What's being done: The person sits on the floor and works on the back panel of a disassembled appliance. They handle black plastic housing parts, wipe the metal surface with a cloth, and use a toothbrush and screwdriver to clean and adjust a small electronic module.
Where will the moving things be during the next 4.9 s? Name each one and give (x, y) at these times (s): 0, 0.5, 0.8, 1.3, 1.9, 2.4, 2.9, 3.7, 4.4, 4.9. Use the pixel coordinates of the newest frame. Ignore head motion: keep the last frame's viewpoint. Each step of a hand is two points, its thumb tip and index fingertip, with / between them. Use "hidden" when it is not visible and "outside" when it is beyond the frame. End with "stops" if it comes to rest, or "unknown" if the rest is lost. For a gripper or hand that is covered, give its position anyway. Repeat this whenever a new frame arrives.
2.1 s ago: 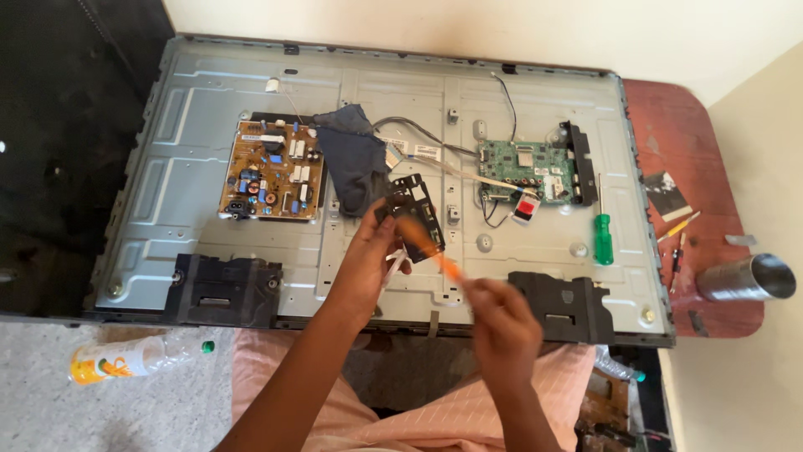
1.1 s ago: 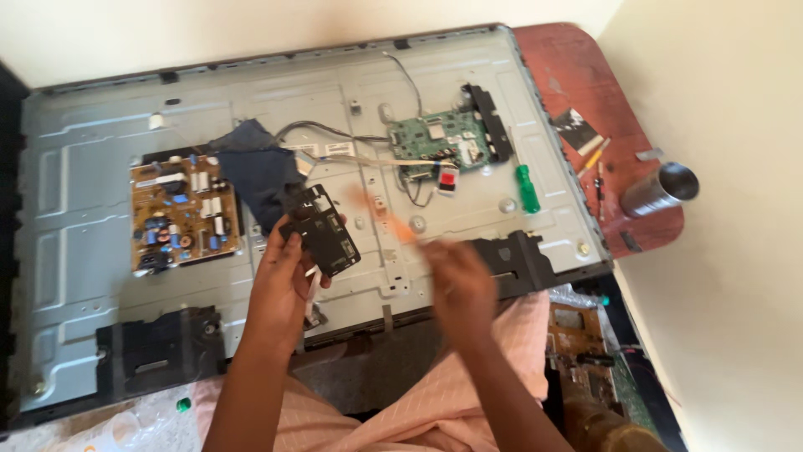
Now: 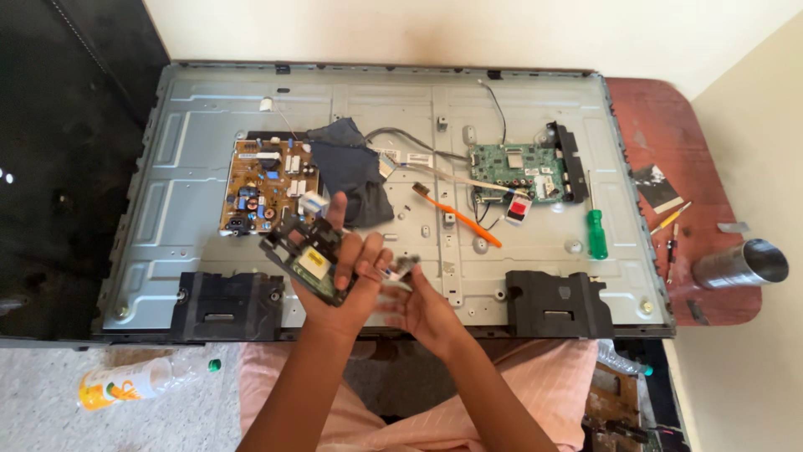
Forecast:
small black module with ribbon cables: (307, 257) (343, 271) (362, 276) (377, 267) (423, 272) (415, 305) (450, 298) (466, 308) (475, 310) (463, 287)
left hand: (289, 230)/(340, 199) (313, 247)/(360, 226) (315, 250)/(367, 230) (357, 280)/(377, 222) (415, 295)/(385, 251) (381, 253)/(390, 234) (419, 267)/(410, 222) (446, 331)/(444, 290) (454, 332)/(452, 296) (444, 307)/(434, 276)
right hand: (419, 268)/(392, 271) (510, 218)/(511, 190) (528, 223)/(533, 185) (480, 255)/(481, 232) (448, 281)/(443, 241) (441, 311)/(430, 271) (469, 304)/(464, 272) (482, 309)/(490, 293) (540, 314)/(548, 291) (544, 315)/(553, 292)

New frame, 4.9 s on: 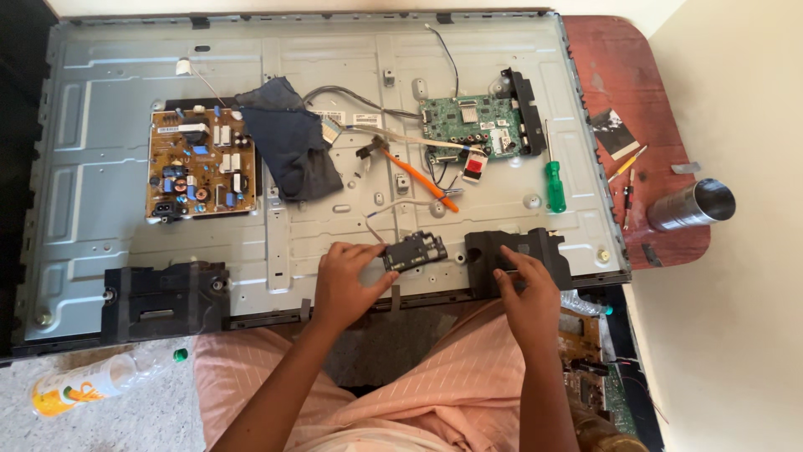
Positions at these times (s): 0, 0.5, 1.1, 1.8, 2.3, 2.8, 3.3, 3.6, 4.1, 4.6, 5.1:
small black module with ribbon cables: (414, 252) (426, 270) (437, 276) (437, 275) (433, 275) (428, 273) (435, 280) (427, 263) (427, 260) (430, 277) (415, 256)
left hand: (395, 276)/(382, 244) (406, 294)/(400, 259) (416, 297)/(414, 258) (415, 298)/(411, 258) (413, 296)/(406, 266) (411, 290)/(407, 262) (412, 299)/(410, 270) (405, 283)/(396, 255) (402, 281)/(393, 254) (413, 299)/(403, 263) (408, 248)/(401, 211)
right hand: (497, 272)/(504, 248) (503, 275)/(510, 249) (512, 278)/(530, 249) (513, 276)/(551, 245) (443, 295)/(441, 265) (442, 288)/(438, 263) (450, 298)/(444, 276) (473, 300)/(473, 279) (484, 290)/(488, 264) (444, 299)/(439, 256) (426, 254)/(428, 214)

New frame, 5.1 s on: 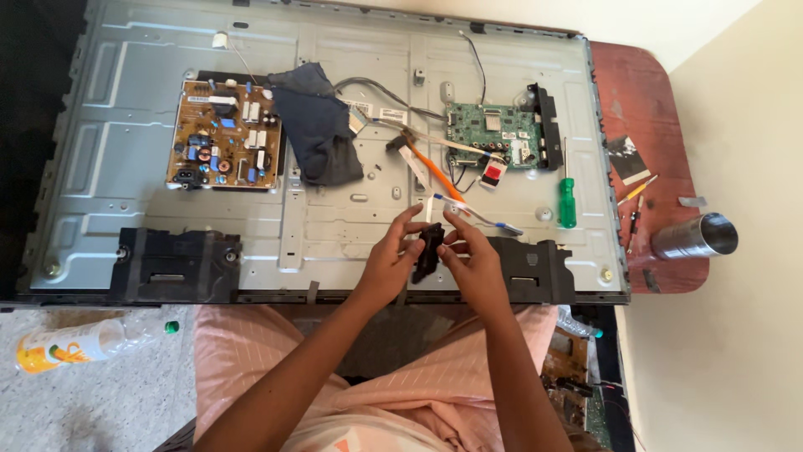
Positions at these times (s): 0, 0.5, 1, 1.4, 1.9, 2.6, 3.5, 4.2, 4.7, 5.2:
small black module with ribbon cables: (428, 251) (442, 242) (438, 241) (429, 239) (443, 261) (435, 264) (441, 263) stops
left hand: (423, 242)/(420, 205) (426, 255)/(459, 224) (432, 243)/(440, 200) (423, 237)/(434, 210) (432, 256)/(451, 239) (437, 294)/(420, 244) (425, 284)/(432, 242) stops
right hand: (439, 250)/(446, 212) (492, 193)/(463, 176) (551, 194)/(526, 191) (538, 213)/(517, 206) (520, 229)/(511, 221) (457, 271)/(447, 239) (461, 279)/(452, 245) (461, 283)/(455, 250) (457, 278)/(452, 245) (453, 284)/(452, 247)

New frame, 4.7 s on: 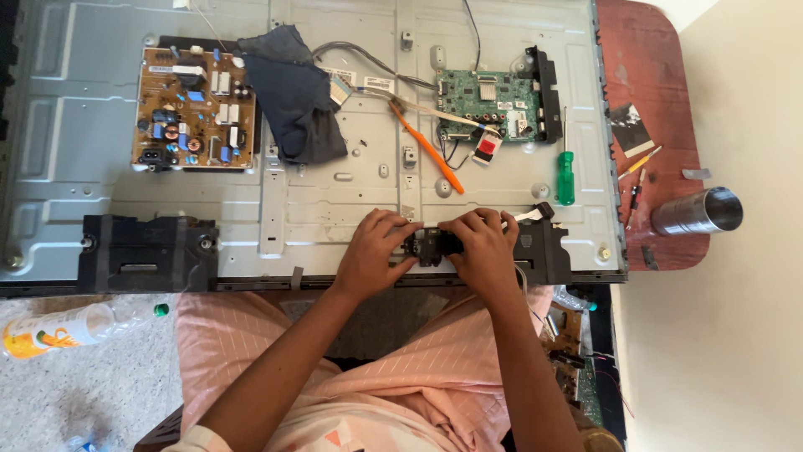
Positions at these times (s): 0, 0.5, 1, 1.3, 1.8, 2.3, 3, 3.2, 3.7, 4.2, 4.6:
right hand: (449, 258)/(444, 225) (445, 265)/(443, 227) (444, 265)/(442, 227) (443, 265)/(442, 229) (444, 265)/(442, 229) (443, 265)/(441, 227) (489, 248)/(503, 212) (523, 249)/(542, 214) (667, 236)/(678, 224) (636, 192)/(639, 188) (629, 194)/(630, 190)

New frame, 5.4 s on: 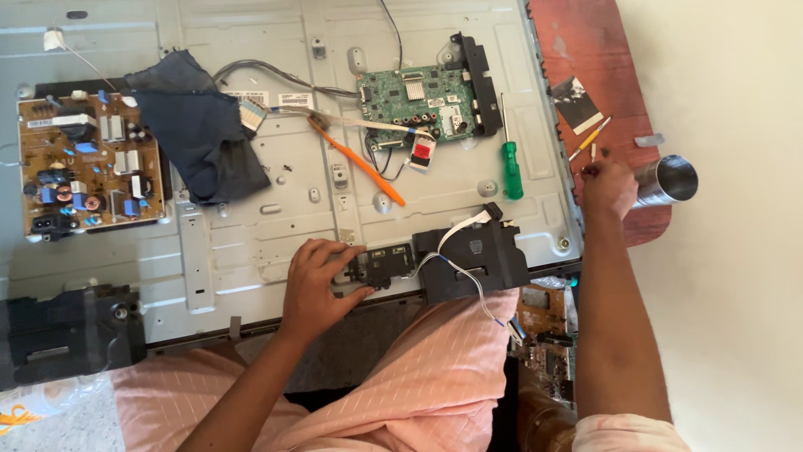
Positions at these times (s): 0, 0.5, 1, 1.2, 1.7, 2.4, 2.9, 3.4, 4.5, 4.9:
right hand: (585, 173)/(590, 168) (589, 173)/(593, 171) (596, 167)/(597, 161) (590, 177)/(589, 172) (524, 215)/(529, 207) (390, 292)/(383, 284) (385, 290)/(377, 284) (387, 292)/(371, 284) stops

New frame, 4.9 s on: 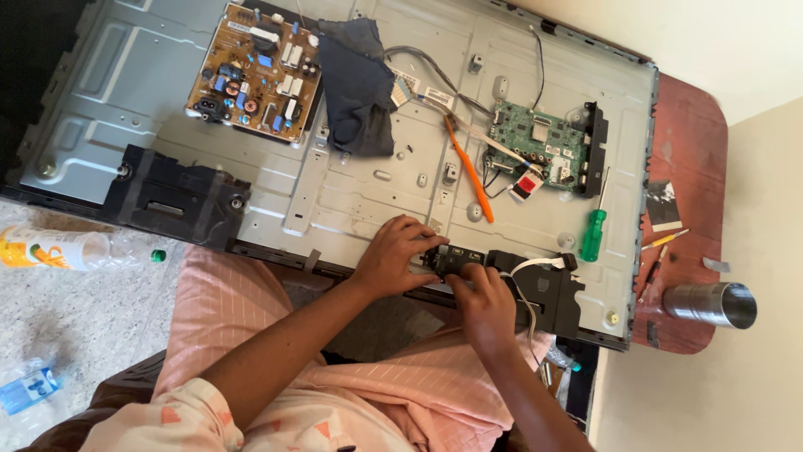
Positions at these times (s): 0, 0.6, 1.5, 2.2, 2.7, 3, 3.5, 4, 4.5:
green-handled screwdriver: (593, 229) (593, 229) (593, 229) (594, 235) (646, 304) (544, 307) (499, 288) stops
right hand: (460, 292)/(449, 275) (450, 286)/(452, 276) (457, 289)/(454, 277) (590, 232)/(618, 226) (644, 320)/(672, 306) (537, 310)/(576, 290) (497, 287)/(523, 271) (494, 285)/(518, 269) (489, 283)/(517, 269)

